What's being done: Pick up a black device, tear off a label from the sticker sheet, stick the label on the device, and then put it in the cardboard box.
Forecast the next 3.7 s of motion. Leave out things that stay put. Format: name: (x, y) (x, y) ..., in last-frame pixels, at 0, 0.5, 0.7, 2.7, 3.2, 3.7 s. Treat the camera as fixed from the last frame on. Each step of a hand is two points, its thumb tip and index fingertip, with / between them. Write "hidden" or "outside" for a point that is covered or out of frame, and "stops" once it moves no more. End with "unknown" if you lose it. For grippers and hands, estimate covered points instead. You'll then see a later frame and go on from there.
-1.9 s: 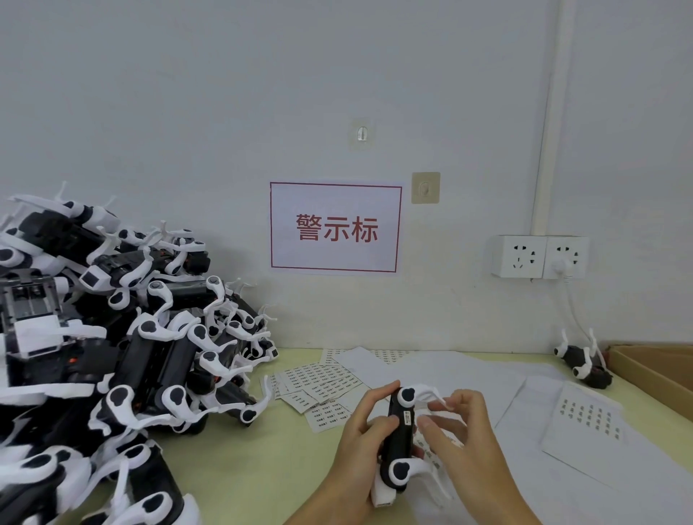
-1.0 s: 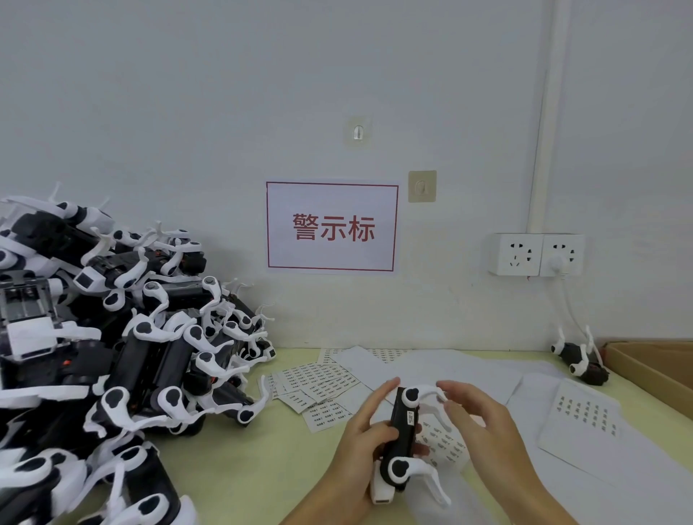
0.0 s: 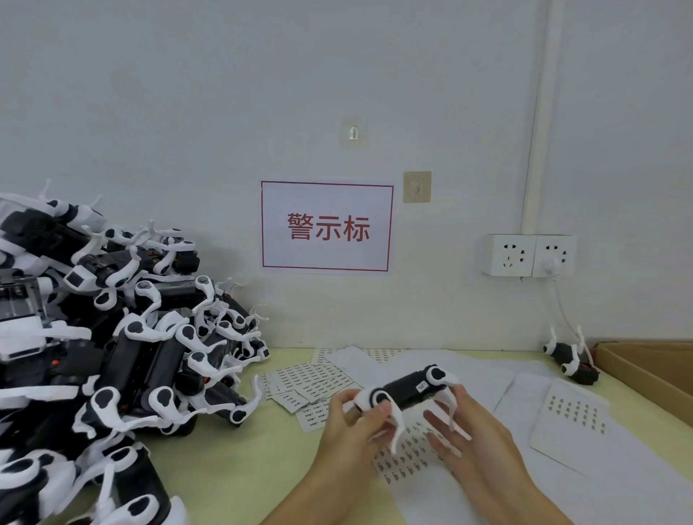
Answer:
black and white toy robot dog: (405, 392) (383, 391) (387, 396) outside outside outside
left hand: (393, 415)/(372, 397) (352, 387)/(348, 375) (352, 387)/(355, 370) outside unknown
right hand: (450, 388)/(434, 388) (416, 420)/(426, 399) (427, 403)/(416, 391) outside unknown

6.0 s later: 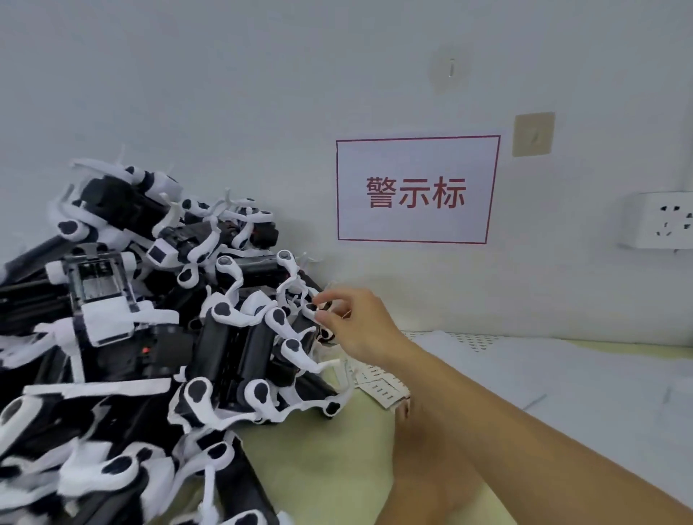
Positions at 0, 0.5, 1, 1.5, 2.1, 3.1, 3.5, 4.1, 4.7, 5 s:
black and white toy robot dog: hidden hidden (496, 377) (448, 374) (451, 381) stops
white sticker sheet: hidden (555, 510) (555, 510) (555, 510) outside outside (619, 500) (613, 499) (597, 508) (601, 508)

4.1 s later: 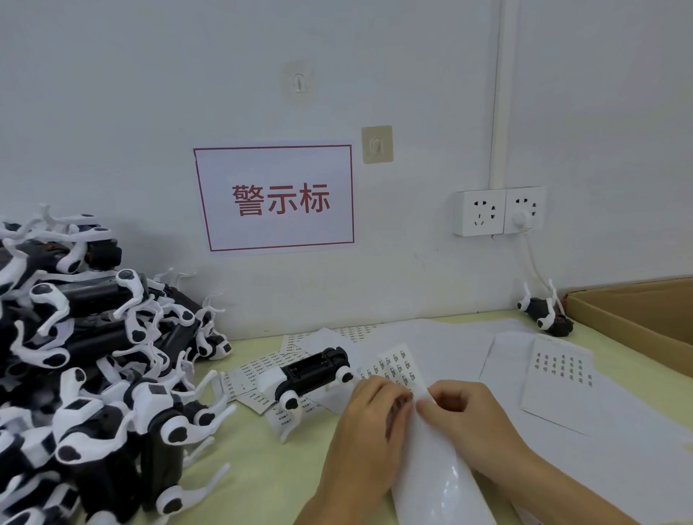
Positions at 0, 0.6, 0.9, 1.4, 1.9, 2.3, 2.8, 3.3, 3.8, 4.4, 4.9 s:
black and white toy robot dog: (310, 373) (310, 373) (310, 373) (310, 373) (310, 373) (310, 373) (310, 373) (310, 373) (310, 373) (310, 364) (353, 381)
white sticker sheet: (426, 444) (417, 454) (418, 453) (418, 451) (446, 444) (439, 442) stops
small white label: hidden hidden hidden hidden (382, 385) (406, 402) (417, 392) (406, 397) (410, 400) (417, 398) (426, 388)
left hand: (407, 397)/(411, 395) (404, 404)/(410, 409) (407, 406)/(411, 409) (398, 401)/(404, 412) (378, 381)/(383, 392) (403, 397)/(404, 407) (411, 403)/(409, 399) (402, 398)/(408, 413) (408, 402)/(418, 406) (307, 383)/(315, 343) (377, 366)/(351, 329)
right hand: (416, 403)/(416, 422) (411, 412)/(433, 440) (411, 409)/(412, 432) (410, 410)/(412, 431) (448, 393)/(435, 390) (416, 399)/(412, 421) (420, 392)/(415, 399) (411, 396)/(404, 394) (412, 398)/(411, 408) (420, 399)/(419, 409) (426, 390)/(425, 400)

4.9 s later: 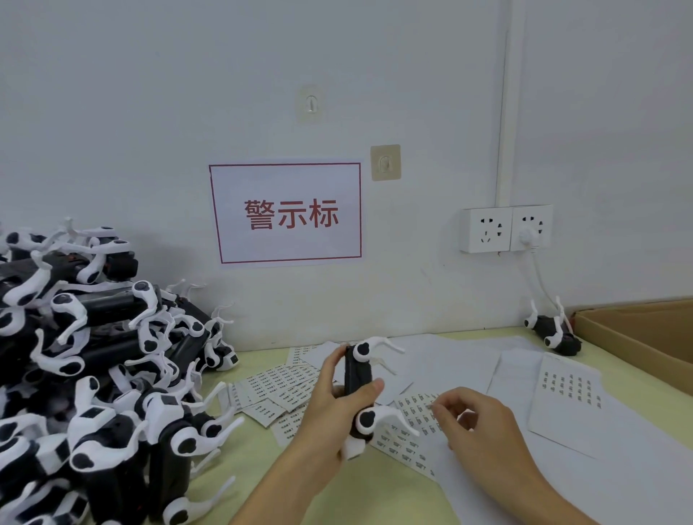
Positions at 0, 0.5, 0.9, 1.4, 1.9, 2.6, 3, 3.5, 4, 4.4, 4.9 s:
black and white toy robot dog: (360, 397) (373, 423) (368, 424) stops
small white label: (432, 406) (436, 398) (387, 381) (378, 392) (377, 395) (377, 396) (377, 396) hidden hidden hidden hidden
left hand: (384, 383)/(358, 344) (398, 413)/(375, 363) (390, 418)/(382, 369) (389, 416)/(379, 367) (388, 416)/(381, 368) (384, 413)/(381, 368) (384, 413)/(378, 366) (383, 413)/(379, 366) (383, 412)/(380, 367) (384, 413)/(381, 366) (382, 399)/(378, 365)
right hand: (432, 408)/(432, 418) (437, 401)/(438, 413) (387, 374)/(390, 384) (373, 380)/(378, 386) (373, 382)/(376, 389) stops

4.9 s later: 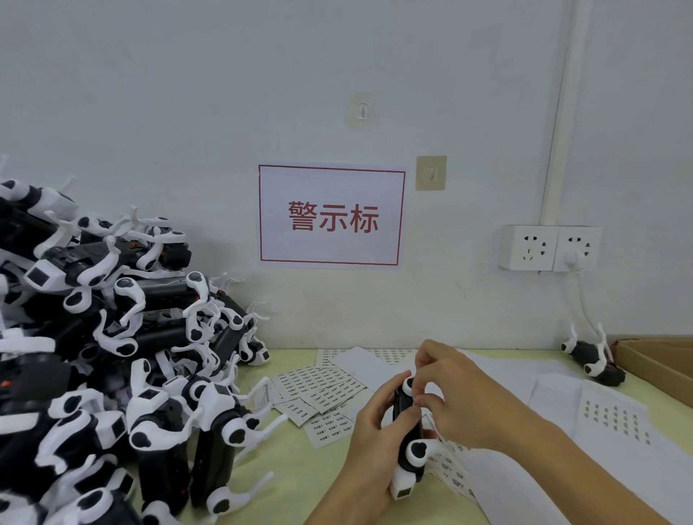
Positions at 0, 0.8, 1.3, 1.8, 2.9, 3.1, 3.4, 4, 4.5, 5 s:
left hand: (421, 410)/(419, 375) (418, 414)/(421, 381) (416, 414)/(417, 379) (416, 413)/(417, 377) (406, 413)/(407, 374) (405, 410)/(405, 374) (397, 399)/(400, 372) (396, 399)/(398, 371) (396, 405)/(398, 374) (416, 409)/(394, 394)
right hand: (414, 390)/(416, 403) (410, 387)/(407, 391) (411, 387)/(408, 391) (415, 398)/(416, 402) (444, 417)/(395, 390) (440, 415)/(388, 389) (439, 415)/(394, 409) (433, 414)/(382, 391) (431, 411)/(389, 389) (392, 383)/(393, 355)

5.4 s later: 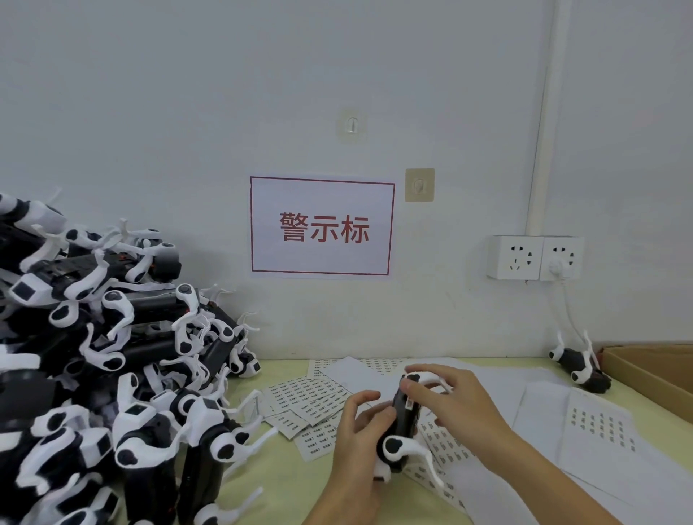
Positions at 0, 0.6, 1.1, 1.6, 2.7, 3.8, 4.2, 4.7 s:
black and white toy robot dog: (401, 428) (409, 405) (416, 415) (554, 408) outside outside outside outside
small white label: (409, 404) (424, 402) (430, 420) (575, 409) outside hidden hidden hidden
left hand: (396, 415)/(386, 400) (377, 403)/(371, 396) (375, 399)/(378, 393) (403, 413)/(421, 417) outside/(691, 412) (692, 442)/(675, 414) (692, 444)/(676, 419) outside/(679, 424)
right hand: (402, 376)/(401, 367) (432, 390)/(434, 372) (441, 418)/(435, 402) (588, 417)/(552, 418) outside outside outside outside

